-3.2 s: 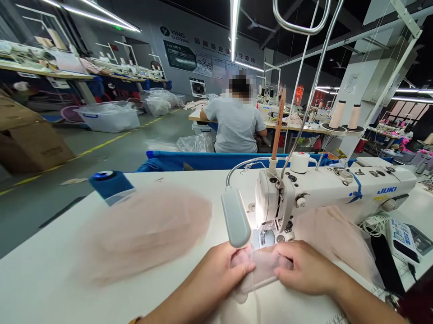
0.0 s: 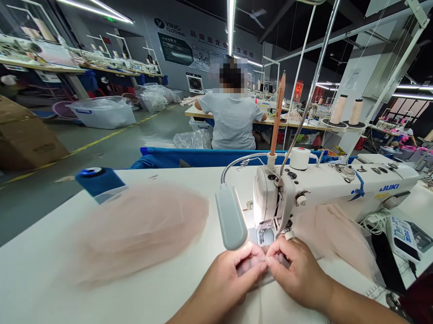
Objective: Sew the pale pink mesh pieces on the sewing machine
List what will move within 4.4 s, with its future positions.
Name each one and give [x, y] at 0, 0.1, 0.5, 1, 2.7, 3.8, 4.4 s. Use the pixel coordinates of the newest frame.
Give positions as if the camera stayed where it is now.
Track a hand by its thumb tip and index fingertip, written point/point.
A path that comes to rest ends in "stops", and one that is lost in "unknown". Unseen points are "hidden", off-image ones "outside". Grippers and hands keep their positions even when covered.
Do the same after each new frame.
pale pink mesh piece: [262, 270] [263, 269] [262, 268] [267, 263] [266, 245] [264, 267] [262, 257]
right hand: [271, 260]/[269, 268] [272, 261]/[271, 268] [271, 250]/[271, 258] [275, 250]/[267, 251] [277, 235]/[272, 251] [263, 288]/[277, 277] [268, 265]/[268, 264]

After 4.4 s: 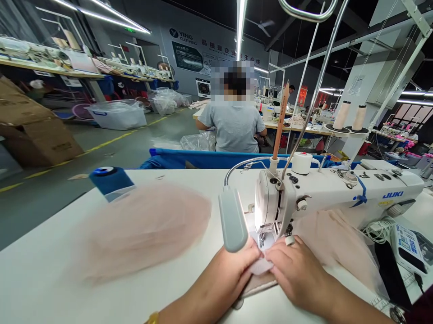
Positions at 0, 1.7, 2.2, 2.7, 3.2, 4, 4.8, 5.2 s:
pale pink mesh piece: [262, 262] [264, 259] [264, 252] [258, 266] [265, 270] [258, 265] [257, 249] [257, 251]
right hand: [267, 271]/[268, 269] [262, 278]/[273, 273] [265, 266]/[265, 252] [269, 273]/[259, 268] [281, 271]/[279, 281] [273, 253]/[275, 266] [271, 255]/[259, 261] [273, 255]/[264, 263]

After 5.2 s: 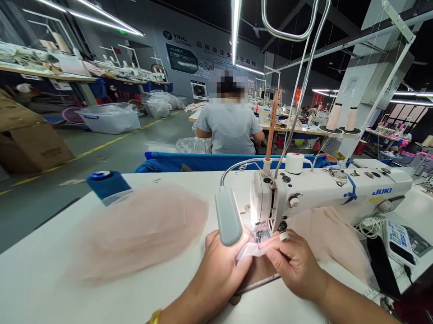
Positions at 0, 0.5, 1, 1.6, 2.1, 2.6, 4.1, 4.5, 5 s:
pale pink mesh piece: [253, 249] [262, 271] [261, 271] [261, 268] [260, 263] [257, 259] [259, 252] [259, 243] [242, 261]
left hand: [244, 249]/[249, 256] [238, 284]/[256, 285] [240, 282]/[260, 278] [239, 283]/[255, 280] [237, 267]/[258, 259] [256, 264]/[259, 263] [243, 260]/[253, 269] [246, 249]/[255, 249] [242, 272]/[234, 284]
right hand: [269, 252]/[260, 260] [266, 287]/[282, 288] [258, 291]/[266, 277] [259, 288]/[268, 275] [262, 274]/[268, 264] [268, 253]/[267, 263] [269, 261]/[267, 267] [269, 252]/[259, 246] [256, 275]/[243, 265]

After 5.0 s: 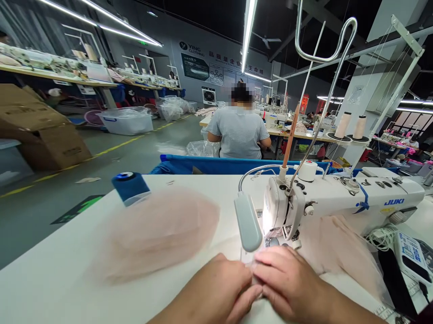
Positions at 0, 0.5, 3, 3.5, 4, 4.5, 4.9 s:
pale pink mesh piece: [252, 266] [245, 281] [267, 279] [285, 317] [273, 293] [274, 285] [276, 280]
left hand: [252, 277]/[243, 290] [230, 255]/[229, 264] [254, 268]/[263, 278] unknown
right hand: [266, 281]/[253, 270] outside [273, 275]/[265, 268] outside [272, 259]/[274, 265] [279, 267]/[272, 273] [280, 257]/[269, 260]

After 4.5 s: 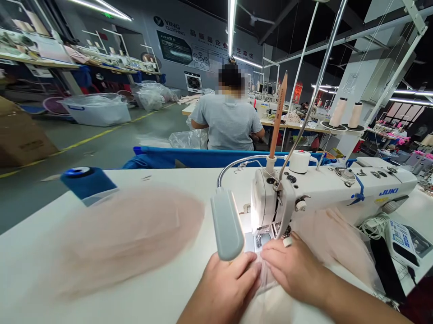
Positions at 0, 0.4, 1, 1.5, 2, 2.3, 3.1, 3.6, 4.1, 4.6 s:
pale pink mesh piece: [266, 283] [268, 277] [264, 280] [269, 251] [263, 279] [264, 275] [260, 268] [259, 260] [255, 248] [259, 268]
left hand: [250, 270]/[257, 276] [251, 264]/[256, 267] [252, 262]/[259, 265] [249, 265]/[253, 268] [253, 277]/[253, 293] [247, 273]/[255, 287] [251, 259]/[253, 275] [245, 252]/[252, 257] [241, 264]/[239, 267] [246, 280]/[248, 296]
right hand: [271, 263]/[264, 270] [272, 253]/[260, 257] [263, 278]/[265, 274] [276, 247]/[270, 253] outside/[272, 290] [259, 318]/[273, 282] [260, 290]/[263, 275] [259, 279]/[263, 263] [266, 275]/[262, 266] [274, 276]/[270, 280]

